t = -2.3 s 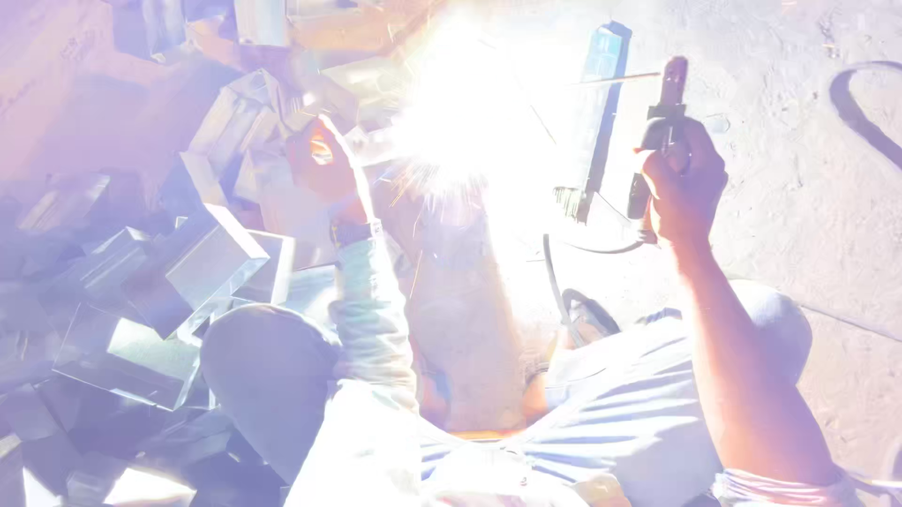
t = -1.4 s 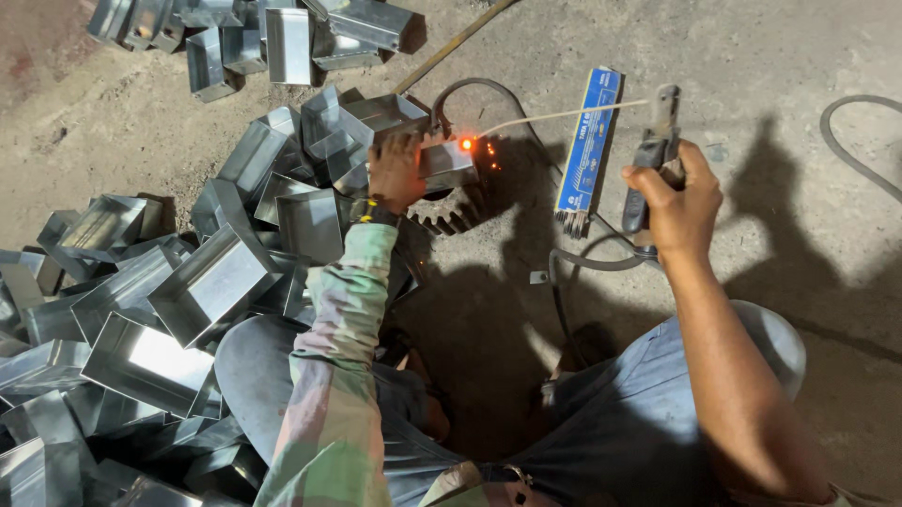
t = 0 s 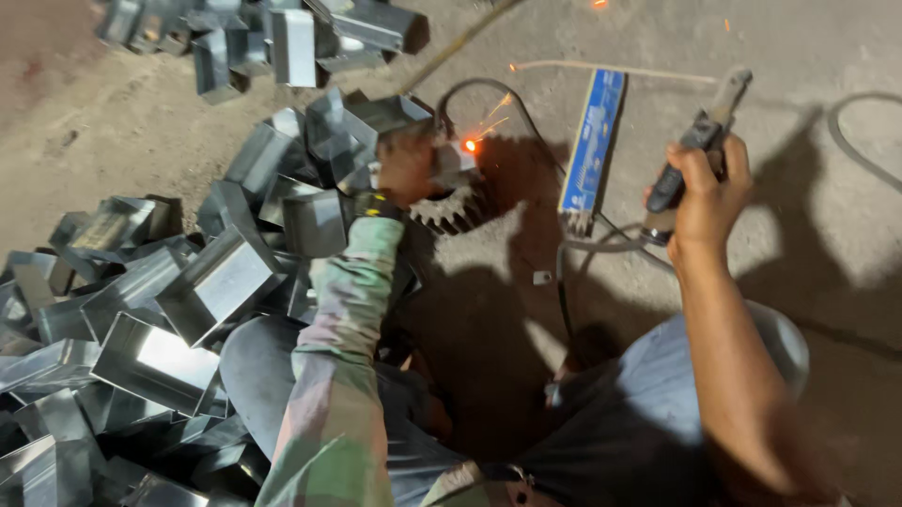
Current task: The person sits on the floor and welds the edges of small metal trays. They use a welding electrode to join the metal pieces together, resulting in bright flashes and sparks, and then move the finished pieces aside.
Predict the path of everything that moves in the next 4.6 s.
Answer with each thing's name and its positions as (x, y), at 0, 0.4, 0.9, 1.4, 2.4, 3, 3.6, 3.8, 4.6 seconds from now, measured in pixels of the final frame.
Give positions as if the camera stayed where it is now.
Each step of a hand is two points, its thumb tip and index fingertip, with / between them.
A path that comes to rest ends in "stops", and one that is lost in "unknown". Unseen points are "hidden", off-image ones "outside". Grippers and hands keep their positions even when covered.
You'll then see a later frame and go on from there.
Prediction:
welding electrode holder with rod: (693, 155) (706, 161) (689, 165) (668, 169) (652, 166) (609, 160) stops
small metal tray: (440, 165) (457, 199) hidden hidden hidden hidden hidden hidden hidden
small metal tray: (316, 223) (316, 223) (316, 223) (315, 239) (370, 154) (398, 141) stops
left hand: (435, 174)/(431, 141) (432, 217)/(436, 201) (274, 26)/outside (361, 245)/(354, 243) (383, 150)/(366, 143) (381, 141)/(380, 151) (338, 213)/(337, 214) (339, 214)/(336, 215) (350, 206)/(352, 206)
right hand: (675, 149)/(692, 152) (704, 147)/(708, 141) (687, 149)/(690, 145) (656, 153)/(698, 150) (638, 161)/(680, 136) (593, 170)/(635, 133) stops

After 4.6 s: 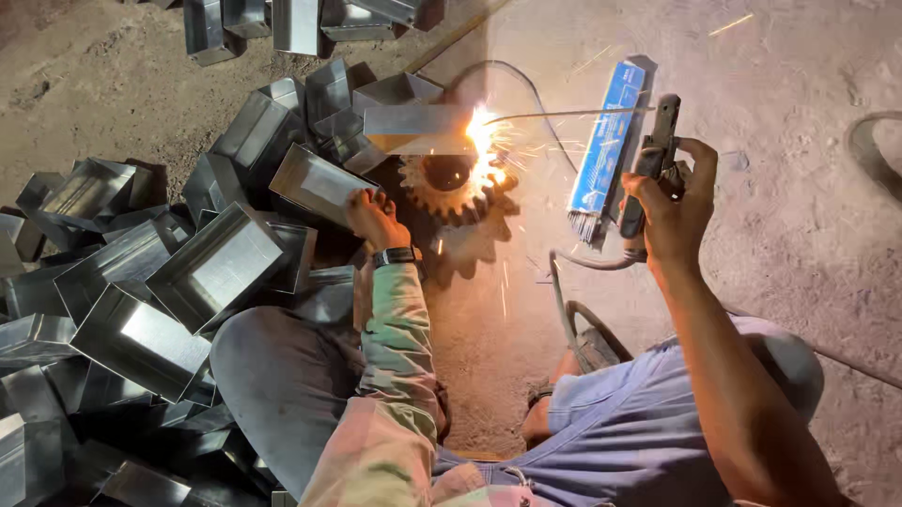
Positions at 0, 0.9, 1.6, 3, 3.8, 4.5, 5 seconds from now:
welding electrode holder with rod: (648, 169) (665, 168) (657, 169) (669, 162) (667, 151) stops
small metal tray: (419, 128) (434, 141) (432, 144) (450, 151) (433, 172) (419, 136) (419, 136)
left hand: (359, 192)/(360, 192) (446, 119)/(443, 113) (391, 94)/(387, 93) (435, 175)/(429, 145) (411, 138)/(415, 146) (347, 154)/(367, 162) (334, 170)/(338, 169)
right hand: (631, 178)/(672, 142) (650, 175)/(694, 145) (645, 181)/(682, 150) (654, 168)/(694, 137) (655, 157)/(684, 124) (656, 157)/(679, 115) (650, 156)/(672, 118)

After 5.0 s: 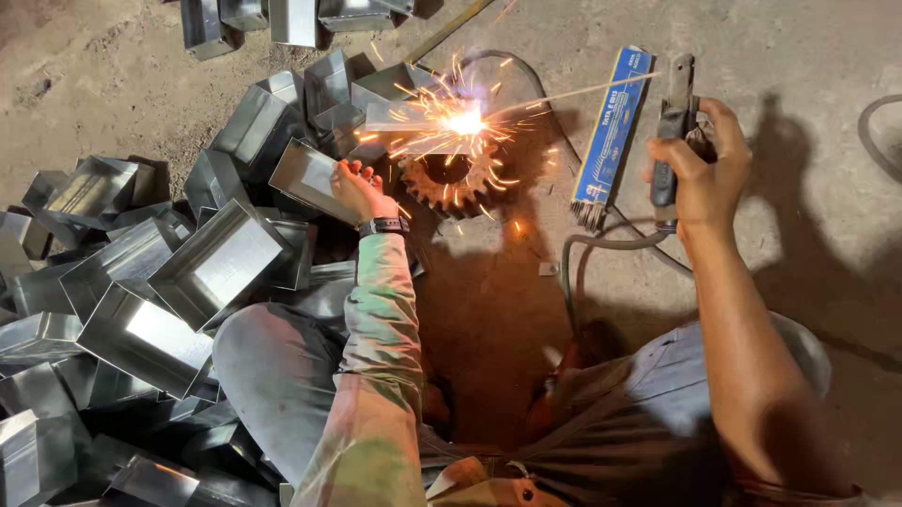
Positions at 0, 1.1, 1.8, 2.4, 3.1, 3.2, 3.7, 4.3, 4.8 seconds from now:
welding electrode holder with rod: (672, 134) (668, 135) (699, 107) (682, 113) (679, 113) (677, 111) (676, 110) (691, 104) (683, 109)
left hand: (339, 163)/(342, 163) (347, 158)/(354, 165) (390, 129)/(388, 141) (343, 157)/(347, 163) (347, 157)/(352, 159) (349, 158)/(351, 158) (363, 152)/(364, 153) (404, 108)/(406, 104) (414, 106)/(418, 97)
right hand: (659, 144)/(683, 105) (661, 149)/(678, 113) (689, 114)/(711, 66) (673, 118)/(688, 78) (667, 116)/(686, 78) (670, 119)/(683, 76) (675, 118)/(686, 75) (682, 107)/(702, 69) (675, 112)/(692, 72)

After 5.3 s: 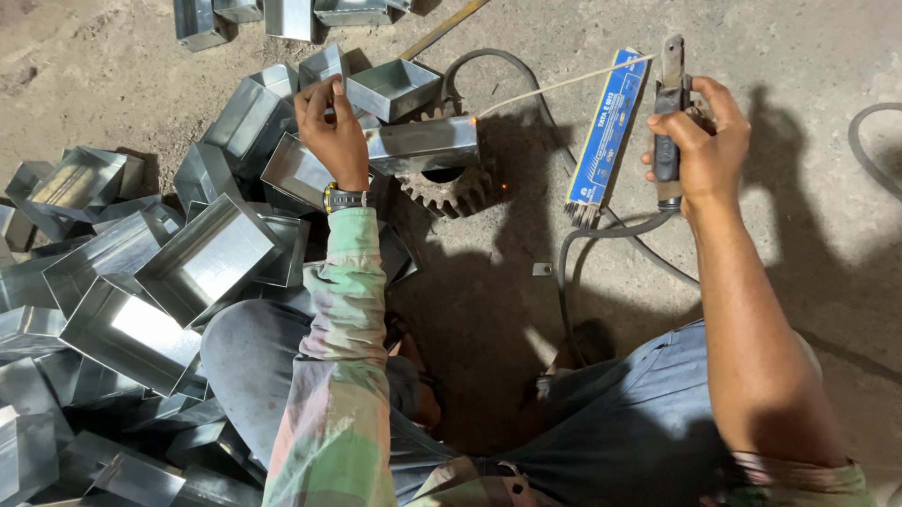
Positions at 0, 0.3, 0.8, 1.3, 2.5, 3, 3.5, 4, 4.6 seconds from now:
welding electrode holder with rod: (669, 120) (667, 119) (666, 163) (666, 122) (656, 123) (666, 164) (672, 164) (594, 168) (667, 137)
left hand: (337, 85)/(339, 77) (339, 86)/(342, 77) (428, 146)/(428, 141) (405, 117)/(404, 112) (352, 95)/(350, 97) (427, 151)/(427, 142) (423, 159)/(425, 150) (425, 158)/(429, 148) (371, 116)/(370, 112)
right hand: (660, 122)/(682, 79) (658, 120)/(674, 80) (674, 112)/(652, 135) (649, 139)/(687, 86) (643, 138)/(671, 91) (675, 118)/(660, 135) (647, 124)/(696, 70) (593, 191)/(610, 129) (656, 138)/(674, 103)

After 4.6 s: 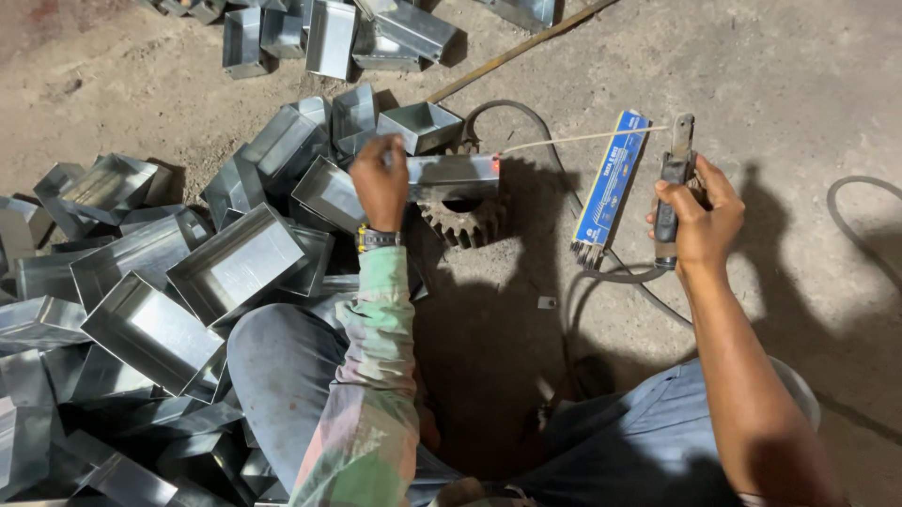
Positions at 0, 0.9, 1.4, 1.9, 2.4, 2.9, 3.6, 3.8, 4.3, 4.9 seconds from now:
welding electrode holder with rod: (674, 183) (664, 179) (664, 182) (663, 181) (667, 175) (709, 168) (762, 186) (752, 183) (715, 191) (691, 184)
small metal tray: (330, 194) (330, 194) (330, 194) (330, 194) (330, 194) (330, 194) (330, 194) (330, 194) (349, 210) (363, 207)
left hand: (397, 142)/(396, 140) (361, 130)/(365, 130) (366, 134)/(373, 139) (372, 135)/(376, 133) (391, 131)/(390, 133) (456, 186)/(449, 142) outside (383, 108)/(360, 93) (408, 222)/(398, 232) (400, 206)/(389, 217)
right hand: (664, 183)/(681, 153) (658, 181)/(671, 148) (653, 184)/(666, 155) (658, 184)/(670, 156) (659, 172)/(671, 147) (703, 162)/(709, 150) (769, 169)/(769, 162) (759, 167)/(761, 157) (714, 176)/(716, 164) (690, 172)/(692, 162)

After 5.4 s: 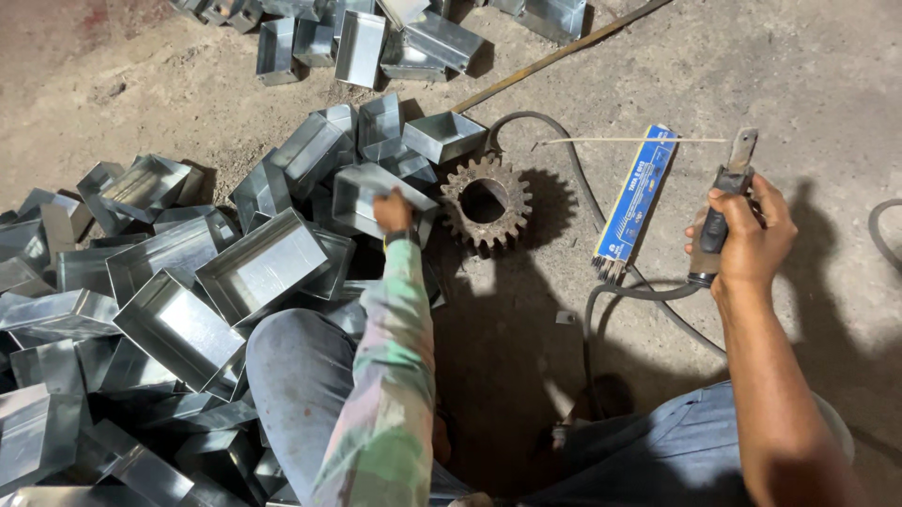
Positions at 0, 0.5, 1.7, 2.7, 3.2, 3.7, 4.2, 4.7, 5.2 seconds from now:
welding electrode holder with rod: (722, 207) (717, 202) (688, 198) (686, 193) (680, 192) (704, 192) (708, 192) (691, 195) (682, 195)
small metal tray: (382, 201) (401, 155) (465, 164) (465, 164) (465, 164) (464, 163) (477, 171) stops
left hand: (391, 184)/(387, 195) (417, 166)/(411, 165) (393, 206)/(380, 204) (401, 204)/(388, 202) (406, 203)/(394, 203) (443, 156)/(437, 157) (484, 151)/(480, 148) (424, 155)/(422, 149) (401, 187)/(402, 183)
right hand: (716, 195)/(725, 177) (711, 196)/(726, 173) (674, 210)/(710, 174) (675, 207)/(700, 171) (665, 207)/(690, 173) (691, 196)/(718, 163) (693, 199)/(720, 166) (674, 204)/(711, 173) (664, 203)/(707, 171)

